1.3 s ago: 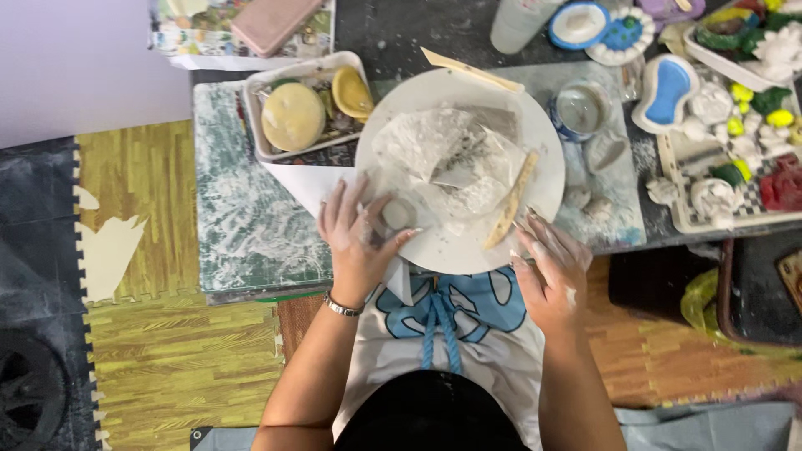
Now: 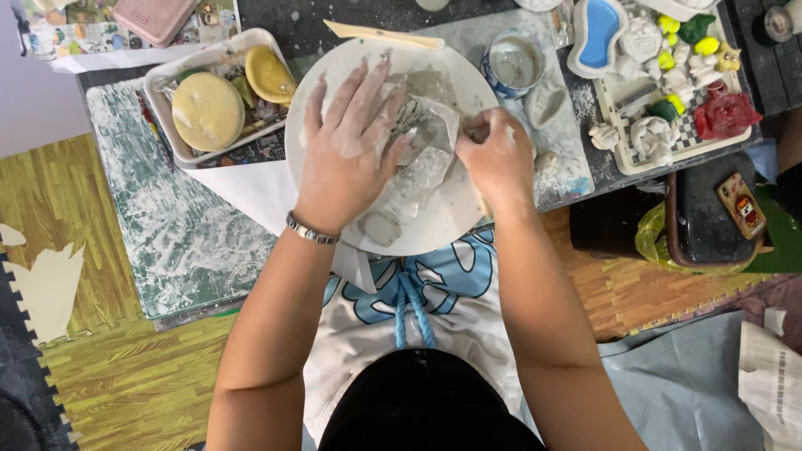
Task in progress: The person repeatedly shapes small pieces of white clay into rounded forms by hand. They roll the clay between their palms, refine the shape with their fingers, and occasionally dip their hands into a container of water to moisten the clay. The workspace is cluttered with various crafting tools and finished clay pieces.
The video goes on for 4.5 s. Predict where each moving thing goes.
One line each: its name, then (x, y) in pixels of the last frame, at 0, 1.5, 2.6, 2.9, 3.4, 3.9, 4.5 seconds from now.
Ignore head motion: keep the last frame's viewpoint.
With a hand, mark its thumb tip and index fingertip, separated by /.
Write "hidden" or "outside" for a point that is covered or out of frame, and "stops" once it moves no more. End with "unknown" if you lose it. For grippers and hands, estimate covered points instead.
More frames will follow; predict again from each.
clay-smeared wooden modeling knife: (482, 203) (443, 126) (492, 136) (489, 140) (520, 145) (488, 169) (459, 211)
clear plastic bag of clay: (407, 140) (401, 138) (409, 139) (393, 129) (386, 129) stops
small piece of white clay: hidden hidden hidden hidden (405, 148) (385, 144) (409, 139)
left hand: (403, 141)/(400, 90) (399, 125)/(407, 85) (409, 141)/(408, 86) (431, 170)/(432, 139) (409, 143)/(407, 137) (404, 132)/(399, 135) (407, 129)/(423, 140)
right hand: (460, 135)/(476, 127) (451, 123)/(453, 123) (519, 124)/(525, 118) (519, 124)/(515, 122) (544, 126)/(545, 122) (492, 139)/(493, 141) (422, 157)/(428, 128)

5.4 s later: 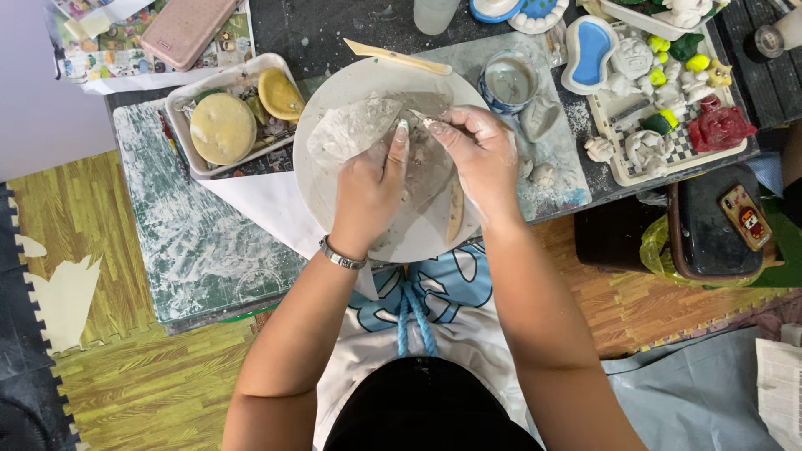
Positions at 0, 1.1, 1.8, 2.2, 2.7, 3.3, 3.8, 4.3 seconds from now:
left hand: (404, 139)/(404, 146) (419, 183)/(418, 170) (408, 186)/(392, 142) (354, 182)/(312, 128) (367, 181)/(324, 132) (375, 188)/(334, 136) (372, 186)/(329, 135) (281, 261)/(335, 210)
right hand: (437, 129)/(439, 120) (434, 179)/(422, 173) (415, 185)/(412, 176) outside outside outside outside unknown

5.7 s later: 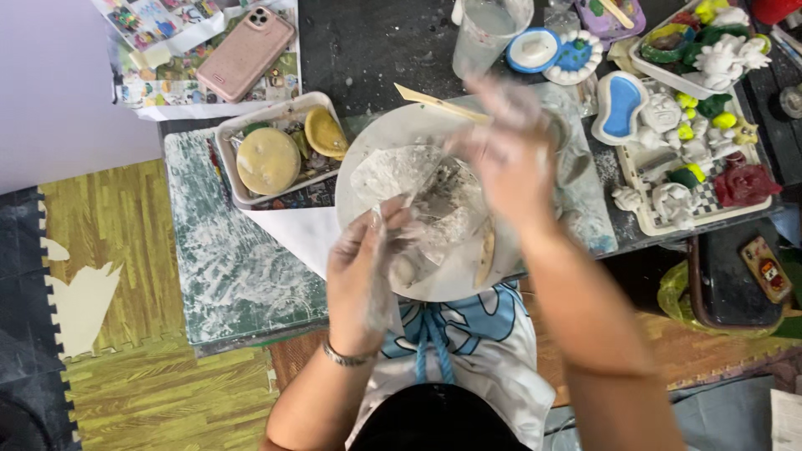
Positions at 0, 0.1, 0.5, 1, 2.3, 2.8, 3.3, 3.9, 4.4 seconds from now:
small piece of white clay: (399, 223) (409, 227) (432, 246) (440, 252) hidden hidden (438, 247) hidden hidden
left hand: (388, 219)/(402, 199) (397, 226)/(410, 210) (424, 243)/(435, 242) (439, 243)/(445, 247) (447, 229)/(434, 239) (463, 227)/(451, 228) (433, 236)/(443, 250) (388, 230)/(415, 234) (364, 220)/(370, 169)
right hand: (459, 142)/(459, 146) (445, 190)/(440, 195) (433, 247)/(433, 234) (438, 251)/(430, 233) (455, 239)/(433, 221) (458, 236)/(453, 220) (481, 224)/(477, 215) (488, 208)/(477, 212) (409, 259)/(396, 231)

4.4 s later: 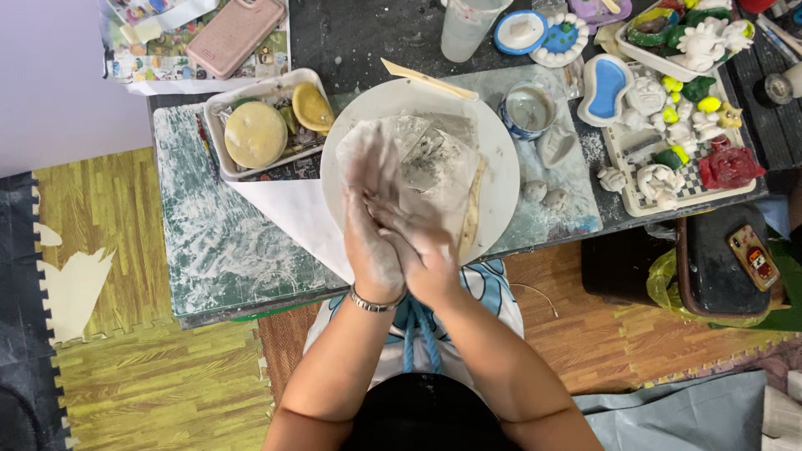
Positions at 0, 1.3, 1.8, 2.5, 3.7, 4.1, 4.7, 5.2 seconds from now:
small piece of white clay: hidden hidden hidden (442, 245) (424, 255) hidden hidden hidden
left hand: (352, 192)/(359, 145) (460, 277)/(465, 205) (455, 283)/(453, 207) (431, 262)/(439, 261) (411, 251)/(436, 255) (359, 230)/(395, 225) (347, 224)/(386, 221) (395, 235)/(412, 252)
right hand: (395, 234)/(384, 208) (515, 258)/(511, 164) (513, 271)/(527, 168) (559, 198)/(499, 165) (438, 253)/(436, 233) (472, 221)/(470, 219) (460, 223)/(460, 225) (443, 250)/(435, 238)

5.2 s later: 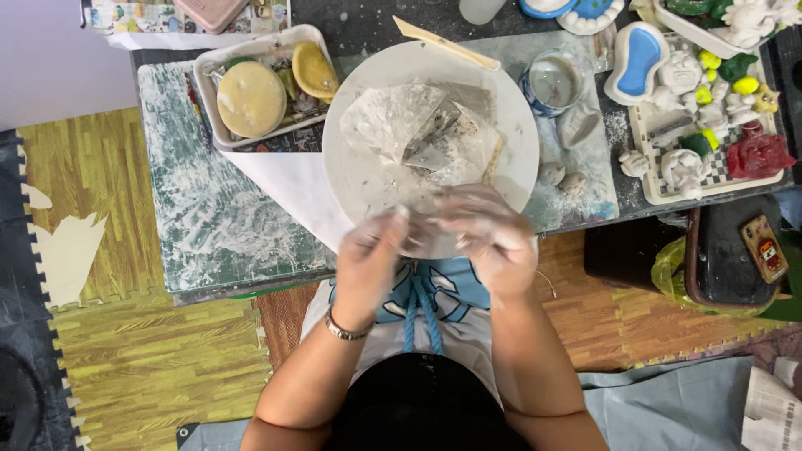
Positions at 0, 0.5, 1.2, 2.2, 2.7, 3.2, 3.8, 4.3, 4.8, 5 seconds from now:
small piece of white clay: hidden (430, 249) (436, 235) (433, 235) (434, 227) hidden hidden (420, 246) (417, 243) (430, 247)
left hand: (398, 217)/(416, 234) (432, 243)/(449, 248) (422, 231)/(435, 229) (431, 226)/(429, 228) (429, 223)/(424, 223) (396, 232)/(398, 230) (413, 244)/(418, 240) (416, 246)/(420, 248) (420, 243)/(421, 242) (425, 241)/(432, 244)
right hand: (453, 239)/(445, 224) (436, 263)/(437, 225) (444, 247)/(437, 213) (435, 249)/(436, 225) (439, 240)/(439, 216) (473, 189)/(470, 174) (464, 190)/(469, 176) (422, 262)/(423, 233) (417, 260)/(420, 233) (429, 265)/(434, 224)

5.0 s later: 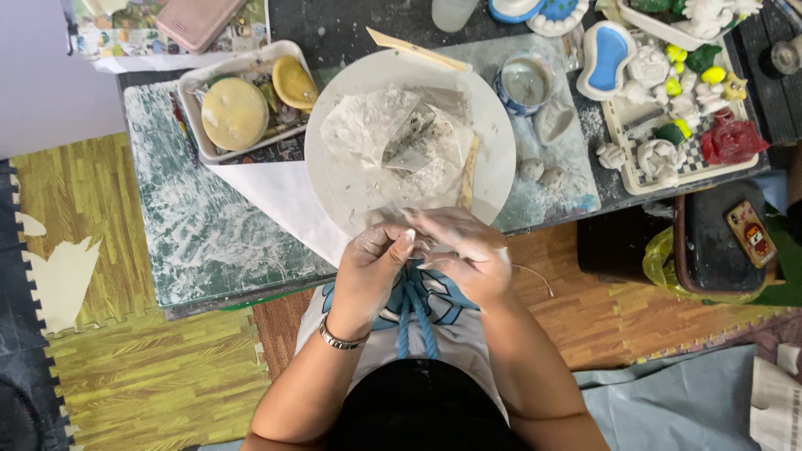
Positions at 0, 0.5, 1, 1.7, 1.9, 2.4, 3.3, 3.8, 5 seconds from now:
left hand: (412, 239)/(419, 243) (420, 261)/(421, 253) (434, 273)/(448, 264) (428, 264)/(422, 264) (395, 229)/(409, 248) (375, 231)/(397, 255) (312, 230)/(334, 243) (320, 228)/(340, 240) (323, 276)/(393, 174)
right hand: (415, 262)/(417, 221) (421, 284)/(408, 247) (449, 289)/(433, 261) (459, 254)/(454, 247) (469, 235)/(467, 230) (455, 241)/(452, 238) (485, 197)/(486, 188) (469, 194)/(468, 189) (413, 275)/(470, 180)

